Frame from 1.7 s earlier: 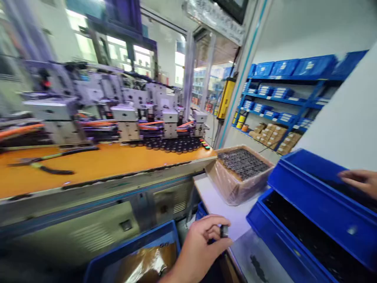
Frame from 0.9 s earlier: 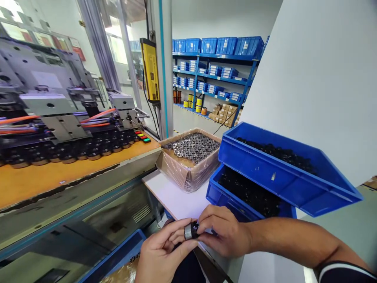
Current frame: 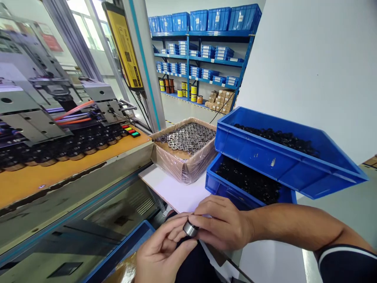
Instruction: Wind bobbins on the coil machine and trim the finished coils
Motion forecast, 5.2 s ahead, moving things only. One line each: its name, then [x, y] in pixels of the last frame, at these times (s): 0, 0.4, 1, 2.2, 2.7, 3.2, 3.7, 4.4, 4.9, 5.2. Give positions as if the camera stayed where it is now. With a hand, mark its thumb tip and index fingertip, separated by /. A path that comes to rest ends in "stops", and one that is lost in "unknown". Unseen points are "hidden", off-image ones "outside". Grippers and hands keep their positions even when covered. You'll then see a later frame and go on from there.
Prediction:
silver metal stator ring: [190, 229] [188, 235] [192, 229] [29, 191] outside hidden hidden hidden hidden hidden
black plastic bobbin insert: [193, 224] [190, 230] [192, 224] [30, 187] outside hidden hidden hidden hidden hidden
silver metal stator ring: hidden hidden hidden hidden hidden hidden hidden [179, 169] [167, 232] [185, 232]
black plastic bobbin insert: hidden hidden hidden hidden hidden hidden hidden hidden [187, 214] [191, 235]
left hand: [196, 237]/[187, 217] [189, 238]/[190, 228] [191, 233]/[188, 225] [55, 193]/[43, 198] outside [173, 144]/[169, 141] [174, 148]/[170, 144] [179, 171]/[180, 163] [170, 239]/[169, 225] [189, 241]/[186, 219]
right hand: [196, 235]/[190, 224] [199, 235]/[190, 231] [199, 233]/[193, 224] [196, 233]/[188, 214] [218, 177]/[213, 172] unknown

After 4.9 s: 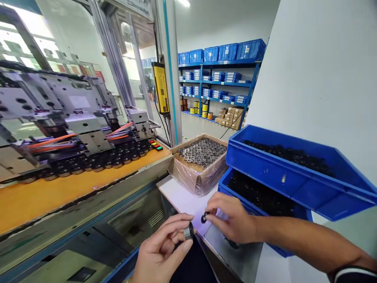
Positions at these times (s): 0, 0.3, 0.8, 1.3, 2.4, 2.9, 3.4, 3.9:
silver metal stator ring: [188, 233] [202, 236] [200, 236] [201, 237] [201, 238] [201, 238] stops
black plastic bobbin insert: [204, 218] [209, 236] [207, 234] [208, 236] [207, 237] [207, 238] [206, 238] [207, 241]
left hand: [190, 239]/[189, 227] [205, 244]/[203, 224] [207, 244]/[204, 223] [207, 247]/[204, 225] [206, 248]/[204, 224] [205, 249]/[204, 225] [207, 246]/[203, 226] [208, 250]/[205, 229]
right hand: [208, 215]/[207, 213] [214, 237]/[209, 231] [214, 241]/[205, 229] [212, 244]/[206, 231] [211, 243]/[206, 230] [211, 245]/[206, 231] [210, 247]/[206, 232] [208, 251]/[205, 233]

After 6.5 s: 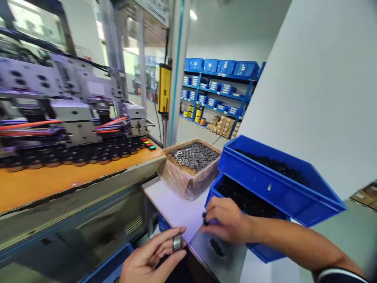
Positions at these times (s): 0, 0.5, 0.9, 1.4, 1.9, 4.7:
silver metal stator ring: [177, 242] [191, 239] [189, 242] [194, 244] [195, 254] hidden
black plastic bobbin insert: [205, 218] [197, 236] [197, 239] [200, 240] [195, 249] hidden
left hand: [184, 248]/[182, 230] [197, 247]/[193, 227] [195, 252]/[193, 229] [202, 254]/[194, 235] [194, 259]/[196, 248] unknown
right hand: [202, 230]/[208, 221] [200, 247]/[198, 241] [200, 246]/[199, 236] [201, 251]/[199, 236] [205, 257]/[197, 247] unknown

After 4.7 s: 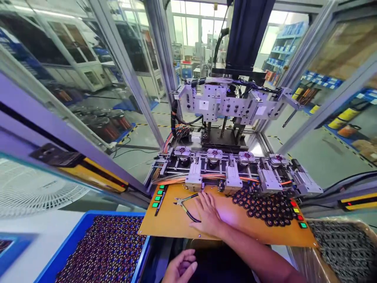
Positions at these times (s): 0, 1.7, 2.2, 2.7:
cutting pliers with black and yellow handles: [186, 206] [211, 161] [192, 143] [190, 145]
left hand: [194, 261]/[193, 251] [187, 215]/[185, 208] unknown
right hand: [188, 229]/[192, 199] [217, 171]/[209, 170] [182, 145]/[186, 146] [181, 148]/[183, 151]

